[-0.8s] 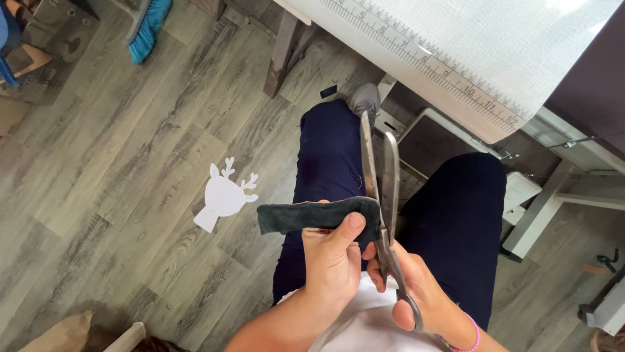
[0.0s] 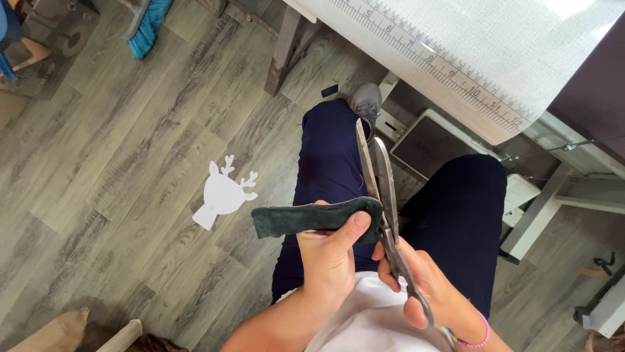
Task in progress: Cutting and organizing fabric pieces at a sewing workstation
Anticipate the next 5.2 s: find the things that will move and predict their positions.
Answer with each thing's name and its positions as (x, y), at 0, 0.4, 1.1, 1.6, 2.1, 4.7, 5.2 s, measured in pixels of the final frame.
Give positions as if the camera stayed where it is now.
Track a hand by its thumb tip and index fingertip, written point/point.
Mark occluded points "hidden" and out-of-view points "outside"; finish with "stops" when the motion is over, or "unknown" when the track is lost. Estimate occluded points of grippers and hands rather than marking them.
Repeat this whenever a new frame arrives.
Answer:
large metal shears: (386, 233) (390, 230) (396, 237) (399, 243) (509, 172) hidden hidden
left hand: (363, 215)/(341, 223) (364, 222)/(335, 229) (366, 226)/(340, 227) (367, 227)/(337, 232) (353, 211)/(338, 210) unknown
right hand: (422, 311)/(375, 264) (430, 313)/(390, 273) (438, 319)/(398, 283) (441, 320)/(404, 284) (454, 253)/(470, 195) outside outside

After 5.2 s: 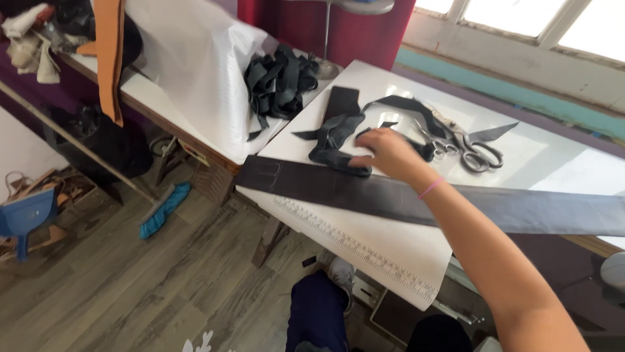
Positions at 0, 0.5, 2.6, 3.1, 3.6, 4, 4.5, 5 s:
dark green suede strip: hidden (278, 332) (253, 290) (239, 308) (253, 308) (257, 314) (254, 311) (270, 305)
dark leather piece with tan back: (340, 162) (311, 245) (285, 300) (296, 332) (296, 325) (300, 332) (298, 322) (313, 321)
dark leather piece with pointed tail: (333, 130) (333, 130) (281, 237) (269, 311) (285, 315) (288, 324) (287, 320) (305, 318)
rounded dark leather piece: (388, 149) (388, 149) (388, 149) (382, 151) (381, 141) (392, 147) (382, 151) (363, 151)
dark leather piece with small tab: (414, 145) (414, 145) (414, 145) (414, 145) (414, 145) (398, 147) (397, 139) (381, 152)
right hand: (363, 155)/(368, 142) (353, 209)/(344, 213) (304, 259)/(306, 266) (394, 165)/(400, 154) (393, 154)/(401, 152) (396, 158)/(416, 146) (396, 145)/(406, 140) (377, 167)/(380, 153)

